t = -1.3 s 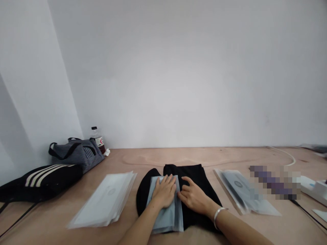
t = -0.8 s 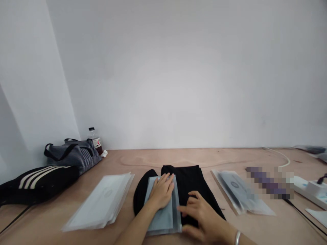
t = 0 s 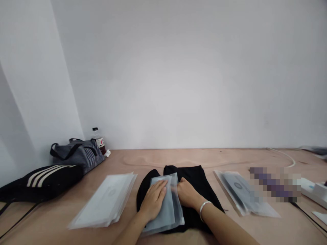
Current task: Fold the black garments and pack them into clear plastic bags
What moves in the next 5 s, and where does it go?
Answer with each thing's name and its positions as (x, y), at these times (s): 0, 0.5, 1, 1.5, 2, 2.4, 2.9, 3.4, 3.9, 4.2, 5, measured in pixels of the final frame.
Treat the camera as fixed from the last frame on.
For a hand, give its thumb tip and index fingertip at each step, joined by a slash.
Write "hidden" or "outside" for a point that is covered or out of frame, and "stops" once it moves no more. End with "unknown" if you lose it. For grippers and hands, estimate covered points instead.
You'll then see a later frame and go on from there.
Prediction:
frosted plastic zip bag: (164, 205) (164, 205) (164, 206) (162, 205) (152, 198) (102, 199) stops
black balaclava: (165, 203) (184, 198) (200, 194) (197, 194) (196, 194) (196, 194) (194, 195) (196, 195) (189, 185) (187, 187) (179, 186)
left hand: (165, 188)/(168, 181) (168, 195)/(169, 186) (168, 198)/(169, 187) (159, 197)/(161, 188) (152, 188)/(150, 179) (105, 191)/(105, 181) (168, 187)/(172, 180) (200, 190)/(200, 178) (169, 182)/(169, 166) (176, 189)/(182, 179) (157, 174)/(152, 166)
right hand: (175, 196)/(173, 194) (196, 186)/(187, 184) (208, 174)/(195, 168) (185, 190)/(185, 177) (186, 190)/(185, 177) (186, 190)/(185, 177) (192, 193)/(195, 172) (201, 197)/(202, 174) (208, 191)/(197, 183) (204, 191)/(198, 185) (191, 186)/(190, 177)

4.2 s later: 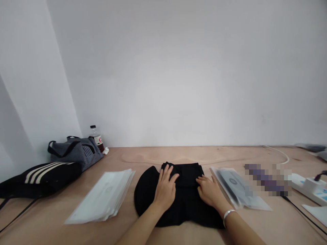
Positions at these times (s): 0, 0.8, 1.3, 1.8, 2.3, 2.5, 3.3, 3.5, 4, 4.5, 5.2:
frosted plastic zip bag: (240, 189) (240, 189) (240, 189) (240, 189) (240, 189) (240, 189) (240, 189) (240, 189) (240, 189) (239, 188) (185, 170)
black balaclava: (184, 182) (176, 182) (173, 183) (174, 182) (176, 181) (176, 181) (177, 191) (176, 193) (172, 192) (174, 196) (174, 196)
black balaclava: (237, 188) (237, 188) (237, 188) (237, 188) (237, 188) (237, 188) (237, 188) (237, 188) (237, 188) (238, 187) (184, 170)
left hand: (173, 184)/(179, 175) (154, 171)/(149, 163) (164, 182)/(161, 172) (161, 170)/(158, 163) (159, 169)/(161, 167) (158, 166)/(161, 165) (161, 195)/(165, 195) (169, 195)/(172, 184) (170, 199)/(171, 186) (170, 198)/(171, 187) (152, 176)/(157, 167)
right hand: (200, 186)/(195, 181) (187, 182)/(187, 173) (187, 183)/(187, 173) (193, 172)/(190, 169) (198, 169)/(193, 166) (199, 168)/(194, 166) (197, 199)/(197, 199) (184, 196)/(182, 185) (182, 202)/(181, 186) (219, 181)/(215, 173) (195, 177)/(183, 171)

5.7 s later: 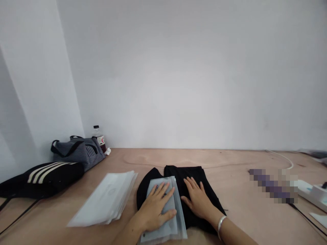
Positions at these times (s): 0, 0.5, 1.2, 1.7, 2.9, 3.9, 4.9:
frosted plastic zip bag: (163, 210) (165, 209) (165, 210) (165, 210) (164, 210) (163, 209) (126, 201)
black balaclava: (162, 208) (164, 207) (164, 207) (164, 208) (164, 207) (195, 196) (198, 195)
left hand: (176, 214)/(176, 190) (177, 191)/(175, 179) (173, 188)/(173, 180) (174, 188)/(175, 181) (171, 184)/(173, 177) (158, 194)/(158, 187) unknown
right hand: (184, 196)/(183, 182) (183, 184)/(179, 181) (176, 184)/(175, 187) (182, 210)/(180, 217) (176, 196)/(175, 198) (200, 174)/(191, 169) (189, 187)/(187, 177)

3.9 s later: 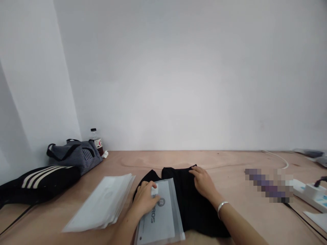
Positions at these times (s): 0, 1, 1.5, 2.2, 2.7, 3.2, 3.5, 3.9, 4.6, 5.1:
frosted plastic zip bag: (160, 212) (123, 205) (104, 201) (101, 203) stops
black balaclava: (192, 198) (196, 196) (196, 196) (195, 197) (187, 184) (185, 188) (183, 188) (174, 189) (176, 189) (177, 188)
right hand: (198, 176)/(189, 171) (187, 189)/(185, 178) (188, 187)/(186, 177) (207, 179)/(200, 174) (199, 187)/(192, 182) (197, 187)/(190, 179) (187, 190)/(187, 180) (187, 191)/(187, 180) (191, 186)/(190, 178) (198, 176)/(190, 172)

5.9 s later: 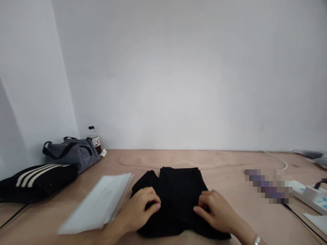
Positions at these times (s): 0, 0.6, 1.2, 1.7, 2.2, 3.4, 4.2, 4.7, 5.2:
black balaclava: (177, 201) (175, 203) (175, 203) (176, 203) (176, 202) (173, 162) (173, 162) (173, 167) (175, 207)
stack of black balaclavas: hidden hidden hidden hidden (176, 209) (173, 164) stops
left hand: (158, 207)/(162, 206) (169, 218)/(171, 194) (168, 219)/(170, 195) (163, 223)/(166, 200) (168, 243)/(165, 216) (164, 171)/(164, 165) (161, 172)/(161, 166) (161, 176)/(164, 179) (161, 239)/(164, 233)
right hand: (197, 209)/(199, 213) (184, 218)/(180, 197) unknown

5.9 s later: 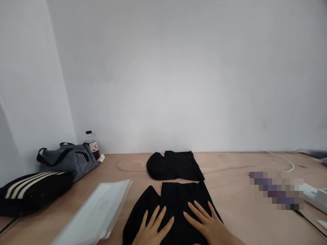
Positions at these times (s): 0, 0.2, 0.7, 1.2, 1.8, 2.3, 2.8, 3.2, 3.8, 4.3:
black balaclava: (175, 216) (175, 216) (177, 218) (178, 218) (179, 219) (178, 222) (179, 220) (177, 202) stops
left hand: outside/(176, 219) outside/(174, 218) (175, 225)/(173, 201) (179, 206)/(175, 189) (169, 232)/(174, 205) outside (149, 240)/(156, 240) (153, 187)/(156, 188) (169, 195)/(171, 189) (173, 206)/(170, 190)
right hand: outside/(182, 214) outside/(184, 216) (187, 206)/(186, 189) (187, 220)/(184, 195) (198, 241)/(188, 210) outside/(194, 243) outside (206, 189)/(196, 187) (184, 200)/(181, 189) (182, 208)/(181, 190)

